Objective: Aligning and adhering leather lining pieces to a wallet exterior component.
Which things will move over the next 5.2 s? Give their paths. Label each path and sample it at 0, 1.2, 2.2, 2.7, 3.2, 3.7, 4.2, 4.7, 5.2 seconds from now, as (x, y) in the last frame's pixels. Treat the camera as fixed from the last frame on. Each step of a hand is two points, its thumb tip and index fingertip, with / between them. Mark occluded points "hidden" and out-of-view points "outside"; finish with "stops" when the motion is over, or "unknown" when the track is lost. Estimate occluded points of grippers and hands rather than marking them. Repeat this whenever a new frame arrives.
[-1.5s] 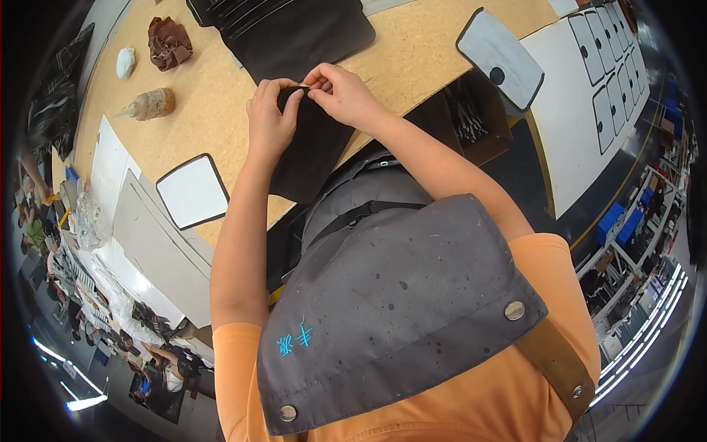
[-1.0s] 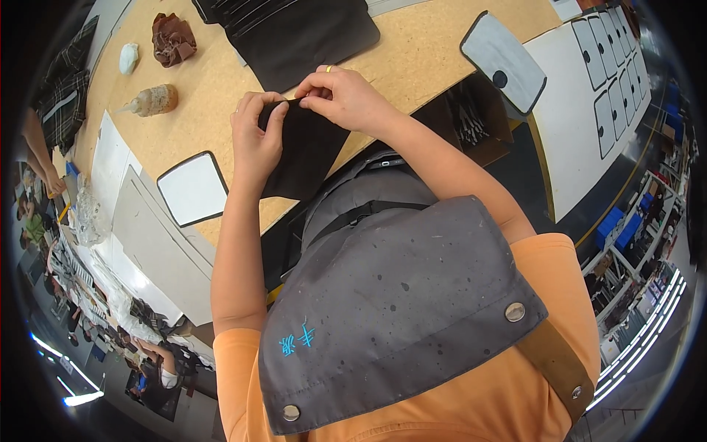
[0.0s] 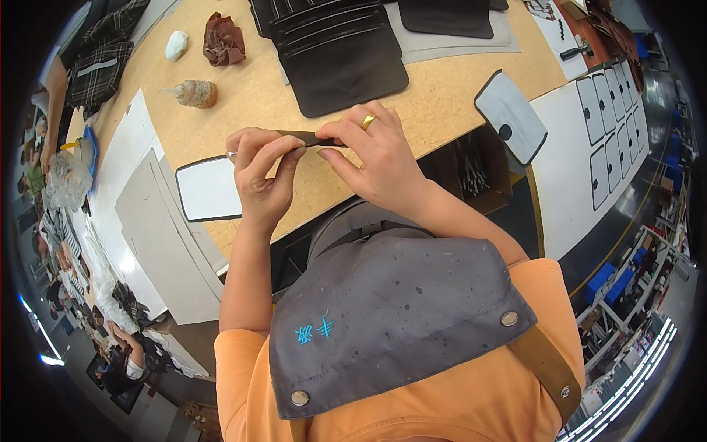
dark brown lined leather wallet panel: (313, 139) (336, 128) (329, 181) (340, 166) (347, 160) (354, 152) (330, 149) (325, 149) (328, 155)
left hand: (300, 148)/(299, 145) (347, 170)/(347, 152) (307, 178)/(308, 171) (321, 158)/(311, 157) (328, 152)/(327, 142) (333, 150)/(332, 138) (281, 147)/(280, 127) (286, 152)/(283, 138) (292, 160)/(293, 145)
right hand: (329, 152)/(331, 142) (380, 108)/(388, 112) (337, 167)/(330, 165) (345, 142)/(342, 139) unknown

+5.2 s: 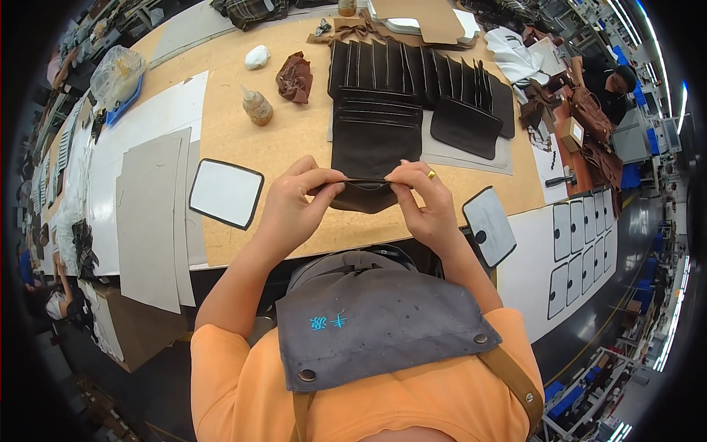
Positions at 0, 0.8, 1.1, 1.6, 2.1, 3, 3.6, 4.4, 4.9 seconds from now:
dark brown lined leather wallet panel: (362, 196) (350, 218) (355, 222) (346, 215) (346, 208) (356, 214) (360, 210) (360, 195) (368, 196)
left hand: (335, 189)/(340, 179) (332, 182)/(335, 175) (333, 188)/(336, 180) (322, 191)/(327, 182) (321, 194)/(324, 189) (339, 201)/(339, 200) (343, 202)/(343, 199) (331, 183)/(334, 173) (335, 185)/(340, 179)
right hand: (396, 186)/(393, 179) (376, 182)/(373, 170) (372, 188)/(368, 181) (370, 195)/(368, 182) (369, 200)/(370, 191) (363, 208)/(362, 200) (370, 197)/(371, 192) (392, 175)/(394, 170) (398, 176)/(394, 173)

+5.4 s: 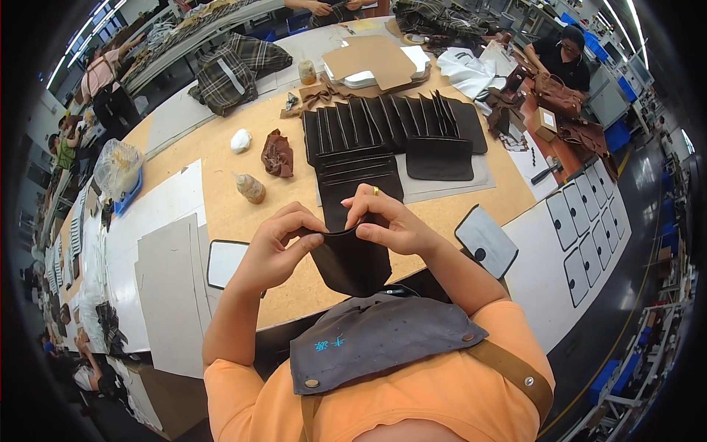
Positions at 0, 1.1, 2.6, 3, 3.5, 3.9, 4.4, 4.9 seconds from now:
dark brown lined leather wallet panel: (352, 261) (347, 264) (348, 266) (337, 277) (335, 278) (329, 282) (327, 280) (342, 280)
left hand: (319, 241)/(325, 233) (332, 259)/(331, 249) (339, 265)/(335, 262) (334, 270)/(330, 262) (337, 273)/(331, 265) (331, 267)/(327, 265) (336, 275)/(334, 270) (331, 282)/(332, 274)
right hand: (357, 231)/(353, 228) (354, 257)/(355, 249) (358, 255)/(358, 255) (358, 265)/(357, 258) (357, 270)/(358, 265) (355, 270)/(358, 266) (352, 274)/(352, 267) (360, 279)/(359, 272)

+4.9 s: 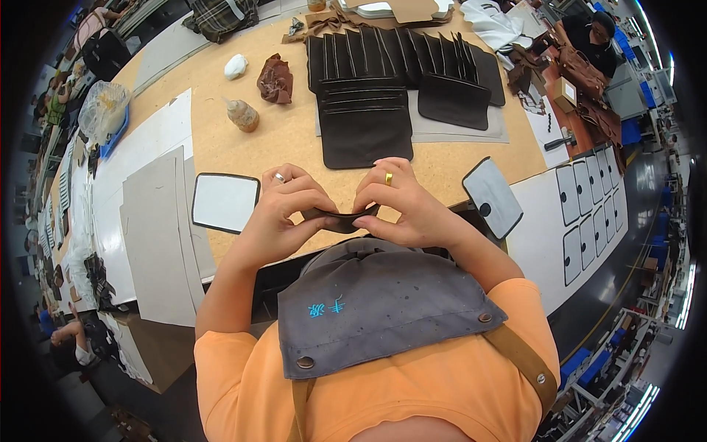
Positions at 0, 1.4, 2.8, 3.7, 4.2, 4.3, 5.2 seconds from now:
dark brown lined leather wallet panel: (342, 222) (349, 217) (319, 221) (305, 192) (300, 236) (312, 233) (324, 222)
left hand: (329, 224)/(331, 215) (333, 218)/(329, 212) (338, 202)/(340, 181) (238, 238)/(258, 220) (265, 243)/(275, 236) (276, 238)/(284, 231) (301, 221)/(303, 211)
right hand: (363, 223)/(363, 214) (364, 213)/(366, 200) (350, 204)/(343, 188) (364, 166)/(377, 119) (336, 213)/(325, 204) (340, 212)/(332, 206) (352, 204)/(349, 201)

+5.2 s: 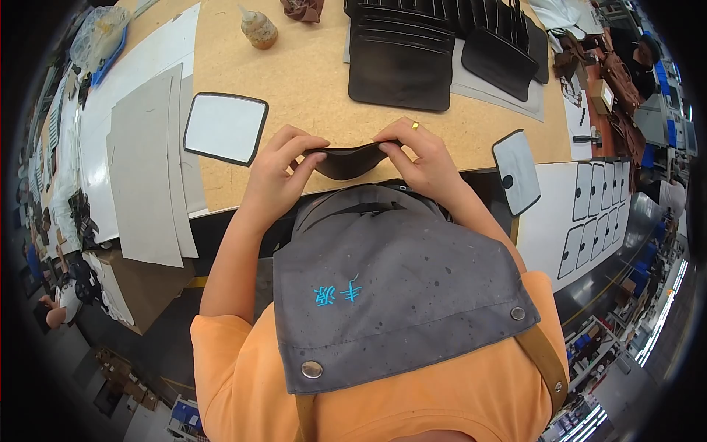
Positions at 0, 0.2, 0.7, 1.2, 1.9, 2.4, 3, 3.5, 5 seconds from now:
dark brown lined leather wallet panel: (348, 161) (349, 162) (353, 161) (361, 153) (356, 152) (359, 153) (347, 142) (347, 155) (337, 133)
left hand: (319, 157)/(323, 145) (321, 154)/(323, 147) (326, 147)/(334, 141) (320, 134)/(329, 129) (325, 115)/(332, 111) (345, 114)/(348, 109) (343, 115)/(335, 105) (328, 113)/(313, 109) (336, 109)/(332, 106)
right hand: (385, 146)/(383, 142) (386, 146)/(382, 140) (388, 144)/(384, 138) (392, 137)/(388, 134) (376, 134)/(376, 124) (388, 117)/(390, 109) (360, 123)/(364, 114) (335, 121)/(339, 116) (372, 127)/(376, 118)

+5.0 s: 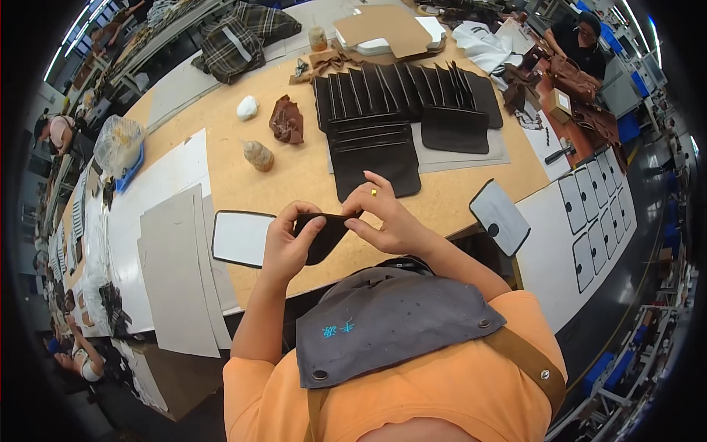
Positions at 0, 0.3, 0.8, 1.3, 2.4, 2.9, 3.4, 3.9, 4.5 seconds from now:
dark brown lined leather wallet panel: (326, 235) (329, 238) (330, 242) (337, 232) (332, 209) (334, 200) (333, 239) (323, 237) (328, 212)
left hand: (321, 219)/(319, 217) (332, 225)/(329, 221) (333, 222)/(331, 219) (335, 221)/(335, 219) (263, 210)/(286, 206) (274, 219)/(289, 213) (294, 271)/(296, 266) (319, 257)/(323, 252) (287, 250)/(307, 238)
right hand: (348, 226)/(349, 219) (345, 227)/(347, 223) (343, 223)/(346, 218) (348, 226)/(349, 223) (389, 182)/(384, 184) (390, 198)/(389, 191) (386, 229)/(383, 225) (349, 226)/(348, 222) (371, 192)/(365, 183)

